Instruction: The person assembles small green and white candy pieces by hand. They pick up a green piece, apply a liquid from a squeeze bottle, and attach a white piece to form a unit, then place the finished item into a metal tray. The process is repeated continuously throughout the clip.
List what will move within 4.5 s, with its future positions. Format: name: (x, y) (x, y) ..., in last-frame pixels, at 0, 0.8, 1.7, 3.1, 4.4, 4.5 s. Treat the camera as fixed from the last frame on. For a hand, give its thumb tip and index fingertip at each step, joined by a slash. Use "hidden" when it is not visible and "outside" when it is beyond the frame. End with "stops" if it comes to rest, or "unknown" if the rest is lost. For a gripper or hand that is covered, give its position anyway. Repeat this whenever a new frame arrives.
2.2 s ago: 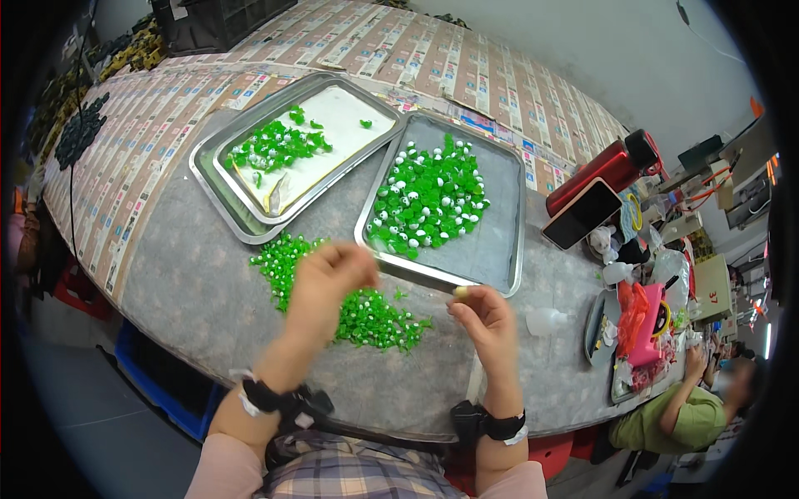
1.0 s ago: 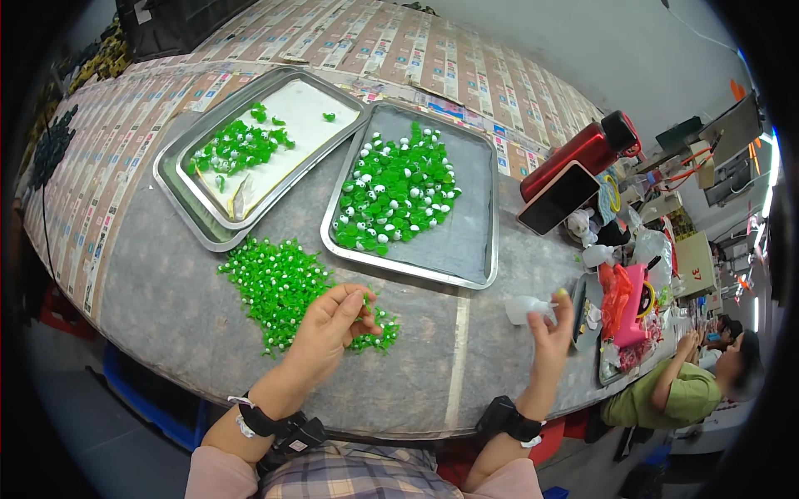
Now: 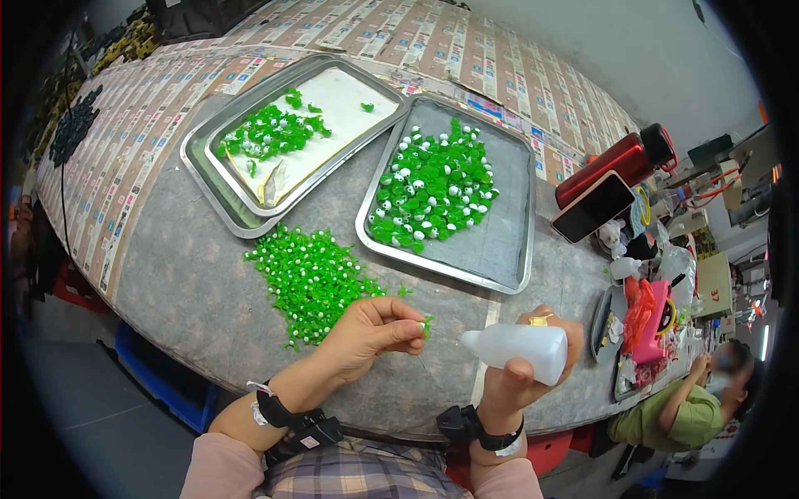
translucent white squeeze bottle: (518, 349) (518, 340) (558, 333) (553, 323) stops
white and green round head piece: hidden hidden hidden (446, 290) (428, 320) (429, 323)
right hand: (518, 376)/(541, 331) (499, 358)/(538, 316) (569, 342)/(573, 316) (450, 307)/(452, 285) (432, 329)/(437, 314) (434, 330)/(437, 313)

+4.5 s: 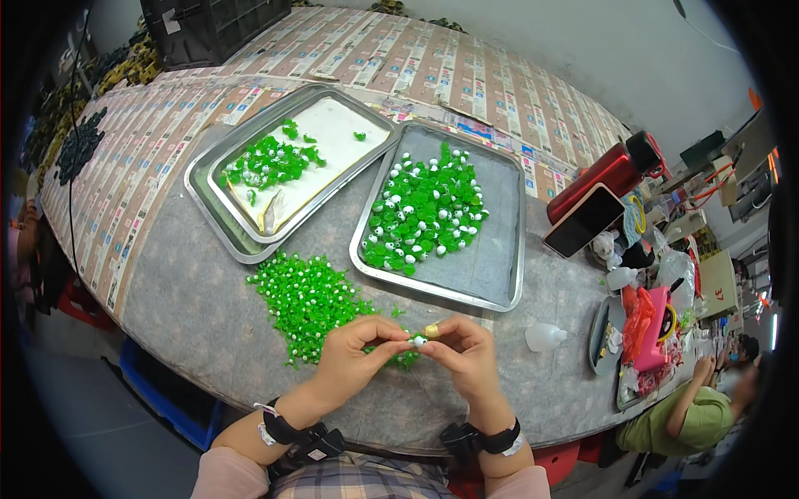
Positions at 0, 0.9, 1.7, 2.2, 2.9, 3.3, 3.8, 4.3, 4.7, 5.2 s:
translucent white squeeze bottle: (543, 337) (543, 337) (543, 337) (543, 337) (543, 337) (543, 337) (552, 336) (493, 366) (490, 366) (497, 361)
small green body piece: hidden hidden (426, 328) (415, 341) (411, 347) (395, 330) (410, 340) stops
left hand: (405, 346)/(403, 338) (408, 344)/(405, 338) (408, 335)/(409, 312) (407, 345)/(408, 342) (394, 336)/(404, 333) (386, 325)/(396, 323) (397, 338)/(407, 332) (396, 340)/(404, 336) stops
right hand: (425, 347)/(427, 331) (430, 337)/(422, 323) (429, 334)/(435, 326) (423, 350)/(424, 335) (427, 357)/(433, 345) (550, 343)/(572, 326) (553, 360)/(560, 321) (480, 389)/(515, 353) (467, 384)/(507, 351) (488, 379)/(514, 349)

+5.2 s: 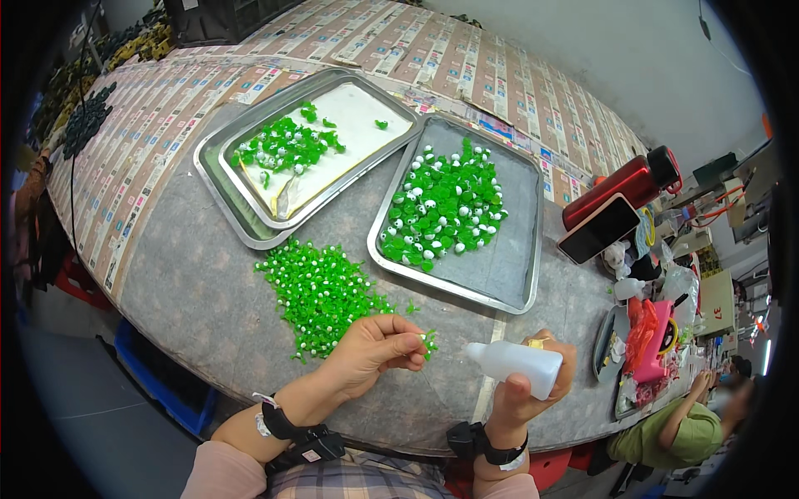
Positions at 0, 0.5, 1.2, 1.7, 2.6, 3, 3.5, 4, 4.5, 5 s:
translucent white squeeze bottle: (518, 366) (521, 371) (587, 326) (569, 342) stops
left hand: (414, 336)/(417, 338) (415, 340)/(418, 332) (410, 334)/(417, 325) (412, 332)/(419, 325) (416, 335)/(421, 329) (415, 335)/(417, 328) (414, 331)/(418, 324) (421, 347)/(421, 336) (421, 344)/(419, 336) (357, 248)/(335, 211)
right hand: (513, 384)/(533, 354) (522, 388)/(537, 360) (590, 334)/(599, 319) (602, 330)/(625, 318) (448, 340)/(447, 319) (438, 344)/(437, 324) (447, 343)/(450, 324) (442, 345)/(441, 324) (445, 344)/(444, 313) (483, 143)/(477, 143)

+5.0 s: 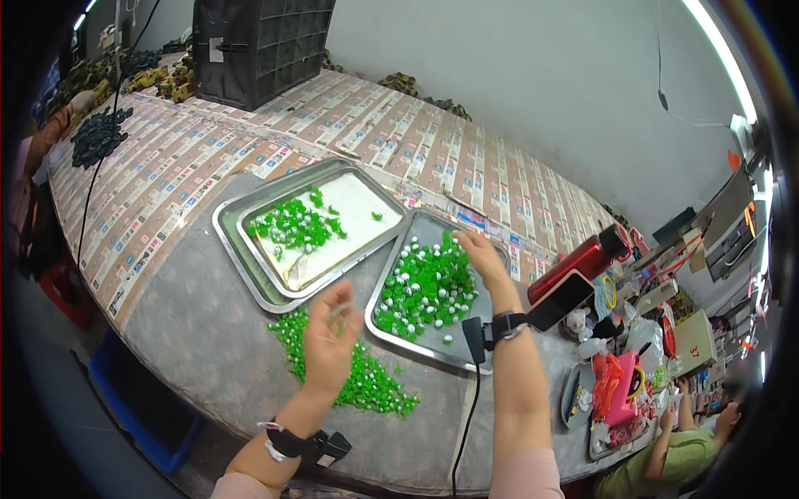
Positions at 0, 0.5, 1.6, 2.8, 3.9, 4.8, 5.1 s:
heap of white and green round pieces: (428, 286) (429, 290) (424, 302) stops
left hand: (362, 318)/(345, 288) (378, 335)/(377, 318) (380, 338)/(385, 325) (379, 334)/(381, 318) (416, 393)/(420, 378) (412, 390)/(420, 384) (410, 384)/(413, 381)
right hand: (459, 235)/(455, 234) (454, 239)/(450, 242) (463, 286)/(459, 279) (484, 346)/(480, 337) (433, 397)/(438, 386) (524, 394)/(538, 381) (532, 397)/(540, 374)

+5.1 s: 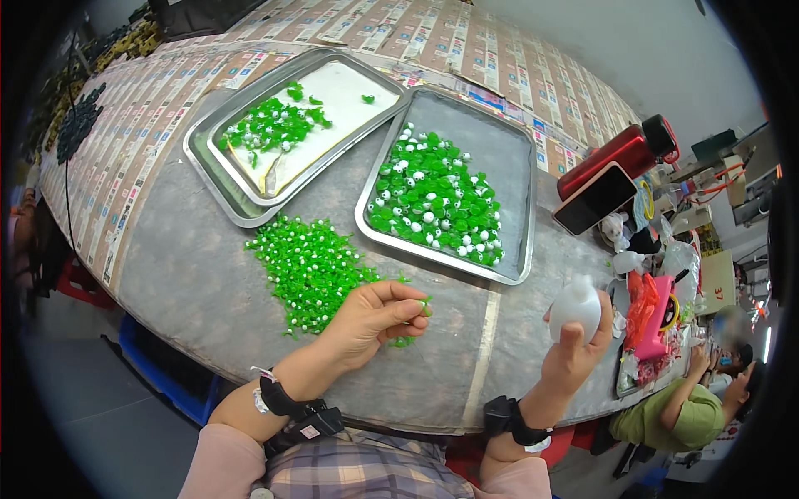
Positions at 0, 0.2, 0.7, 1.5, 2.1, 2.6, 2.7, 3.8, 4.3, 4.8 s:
translucent white squeeze bottle: (574, 312) (555, 318) (511, 340) (521, 334) (516, 334) (579, 286) (568, 296) stops
right hand: (571, 330)/(579, 294) (548, 345)/(574, 298) (479, 373)/(532, 323) (506, 356)/(547, 316) (508, 358)/(536, 315) (571, 291)/(582, 277) (565, 298)/(576, 282) (445, 315)/(445, 293) (442, 320)/(446, 299) (443, 316)/(447, 299)

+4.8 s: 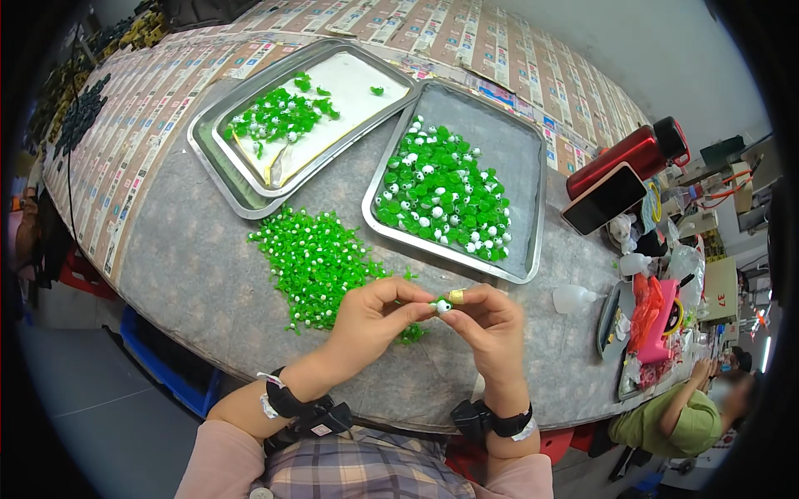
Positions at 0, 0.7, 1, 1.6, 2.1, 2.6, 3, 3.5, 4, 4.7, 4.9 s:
translucent white squeeze bottle: (572, 298) (572, 298) (572, 298) (572, 298) (572, 297) (576, 314) (522, 324) (525, 322) (524, 325) (590, 269) (579, 286)
left hand: (426, 309)/(430, 300) (422, 305)/(420, 301) (297, 170)/(308, 163) (424, 302)/(430, 297) (424, 302)/(430, 296) (422, 299)/(427, 294) (424, 303)/(428, 301) (423, 301)/(427, 303) (424, 304)/(426, 296) (419, 300)/(420, 290) (418, 299)/(417, 290)
right hand: (450, 314)/(454, 297) (450, 307)/(444, 289) (434, 314)/(441, 305) (475, 308)/(485, 293) (562, 304)/(583, 286) (573, 336)/(596, 292) (495, 348)/(543, 300) (504, 343)/(549, 295) (510, 344)/(542, 301) (584, 275)/(596, 265) (577, 288)/(594, 277)

